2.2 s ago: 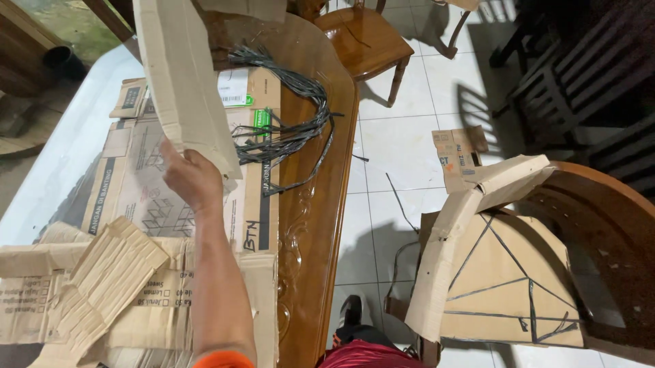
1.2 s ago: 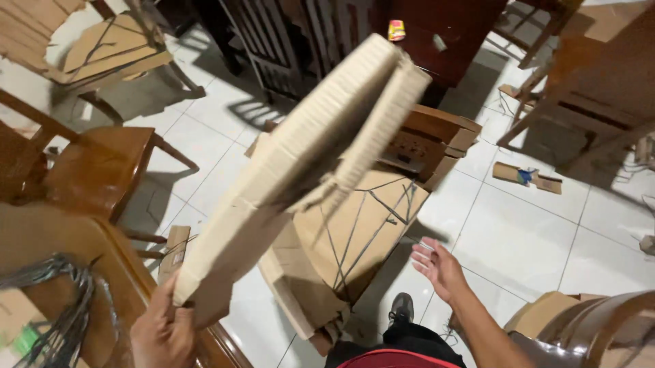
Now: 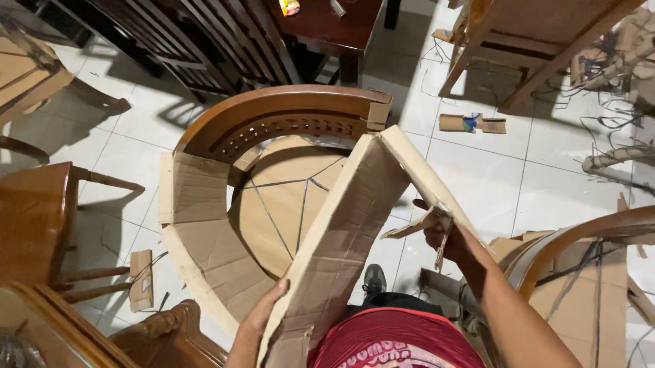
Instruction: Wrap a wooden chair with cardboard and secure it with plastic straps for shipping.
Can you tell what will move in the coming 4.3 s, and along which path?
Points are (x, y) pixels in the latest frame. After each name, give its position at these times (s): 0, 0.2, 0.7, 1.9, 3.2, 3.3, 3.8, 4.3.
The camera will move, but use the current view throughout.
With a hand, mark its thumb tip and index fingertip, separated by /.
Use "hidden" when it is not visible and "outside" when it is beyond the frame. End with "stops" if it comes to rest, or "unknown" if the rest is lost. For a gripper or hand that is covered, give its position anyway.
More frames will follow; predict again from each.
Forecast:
long folded cardboard strip: (358, 204) (350, 202) (348, 188) (323, 200) (276, 97) (279, 99) (296, 122) (275, 106)
left hand: (286, 283)/(298, 263) (309, 274)/(311, 244) (306, 278)/(292, 224) (253, 281)/(251, 214) (216, 113)/(216, 80) (220, 111)/(220, 80) (237, 115)/(242, 101) (235, 121)/(230, 93)
right hand: (433, 209)/(416, 204) (426, 207)/(425, 215) (417, 209)/(413, 191) (446, 212)/(442, 201) (407, 102)/(416, 90) (406, 101)/(414, 90) (403, 97)/(414, 90) (366, 109)/(362, 87)

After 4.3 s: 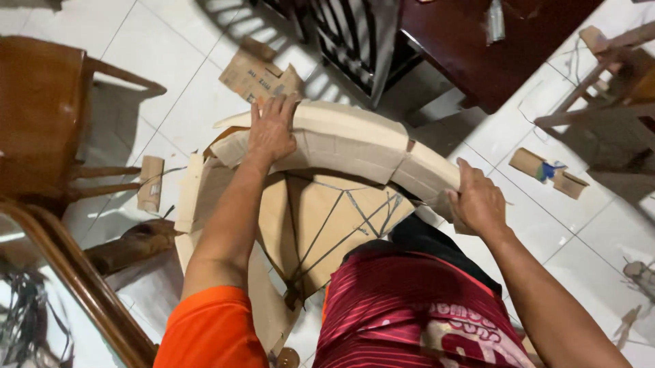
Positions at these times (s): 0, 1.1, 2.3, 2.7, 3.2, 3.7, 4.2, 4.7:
long folded cardboard strip: (343, 138) (353, 139) (356, 138) (350, 137) (337, 127) (331, 130) (337, 128) (342, 131)
left hand: (287, 136)/(292, 94) (313, 148)/(317, 107) (336, 133)/(340, 117) (319, 134)/(323, 110) (306, 133)/(296, 99) (253, 144)/(239, 114) (233, 146)/(228, 119) (228, 155)/(217, 143)
right hand: (449, 194)/(460, 160) (457, 204)/(466, 171) (455, 202)/(473, 182) (455, 201)/(474, 176) (441, 187)/(461, 172) (441, 188)/(460, 163) (451, 195)/(466, 165) (452, 193)/(466, 173)

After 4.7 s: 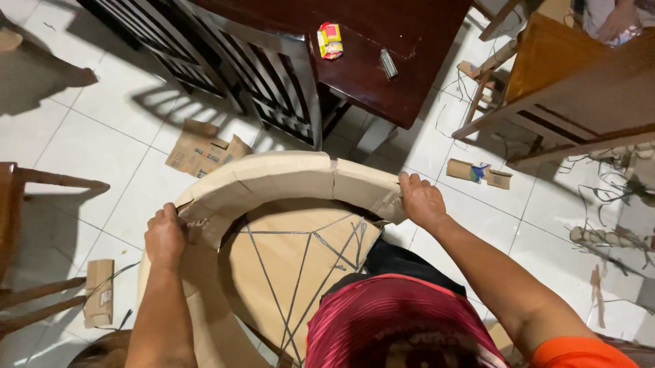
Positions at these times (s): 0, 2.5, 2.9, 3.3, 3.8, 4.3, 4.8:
long folded cardboard strip: (292, 176) (317, 257) stops
left hand: (185, 225)/(172, 215) outside outside outside outside outside outside

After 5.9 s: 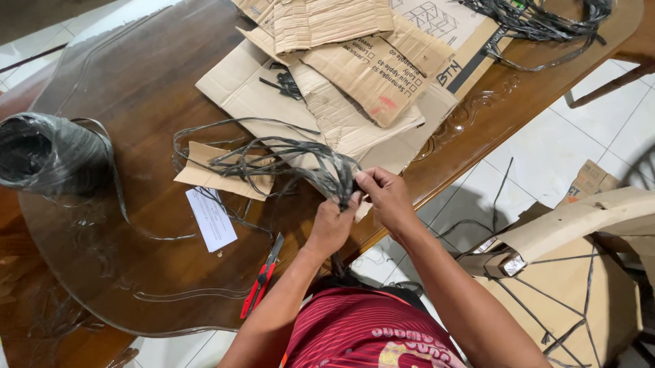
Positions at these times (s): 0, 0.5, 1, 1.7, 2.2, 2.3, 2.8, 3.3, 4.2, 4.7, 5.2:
bundle of black plastic straps: (322, 172) (265, 156) (266, 158) (309, 166) hidden hidden hidden hidden hidden hidden hidden
single black plastic strap: hidden (435, 131) (592, 164) (461, 250) (538, 274) (554, 286) (599, 326) (617, 326) (630, 278) (643, 347) (595, 306)
left hand: (357, 197)/(360, 201) (284, 160)/(287, 173) (267, 170)/(205, 165) (460, 218)/(467, 233) (534, 204)/(537, 222) (557, 205)/(559, 224) (606, 215)/(596, 224) (625, 260)/(607, 264) outside outside (613, 280)/(597, 289)
right hand: (358, 173)/(355, 183) (452, 150)/(450, 150) (590, 196)/(585, 198) (480, 293)/(472, 295) outside outside outside outside/(641, 365) outside outside (596, 324)/(616, 315)

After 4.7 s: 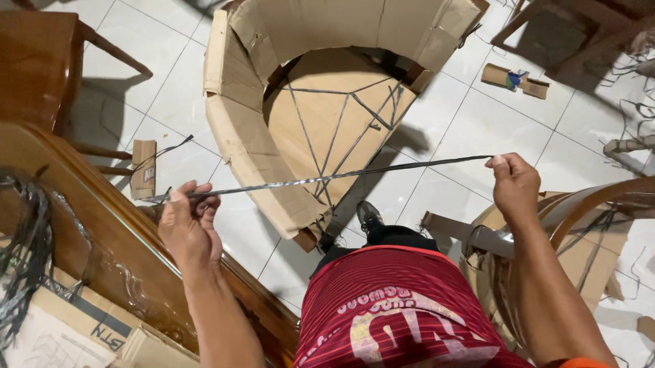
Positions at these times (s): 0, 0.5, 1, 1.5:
single black plastic strap: (343, 175) (316, 211) (351, 166) (339, 184)
left hand: (176, 191)/(193, 186) (287, 198)/(301, 198) (272, 215)/(244, 218) (283, 204)/(265, 203)
right hand: (498, 158)/(488, 166) (330, 222)/(321, 186) (375, 186)/(363, 186) (347, 195)/(344, 187)

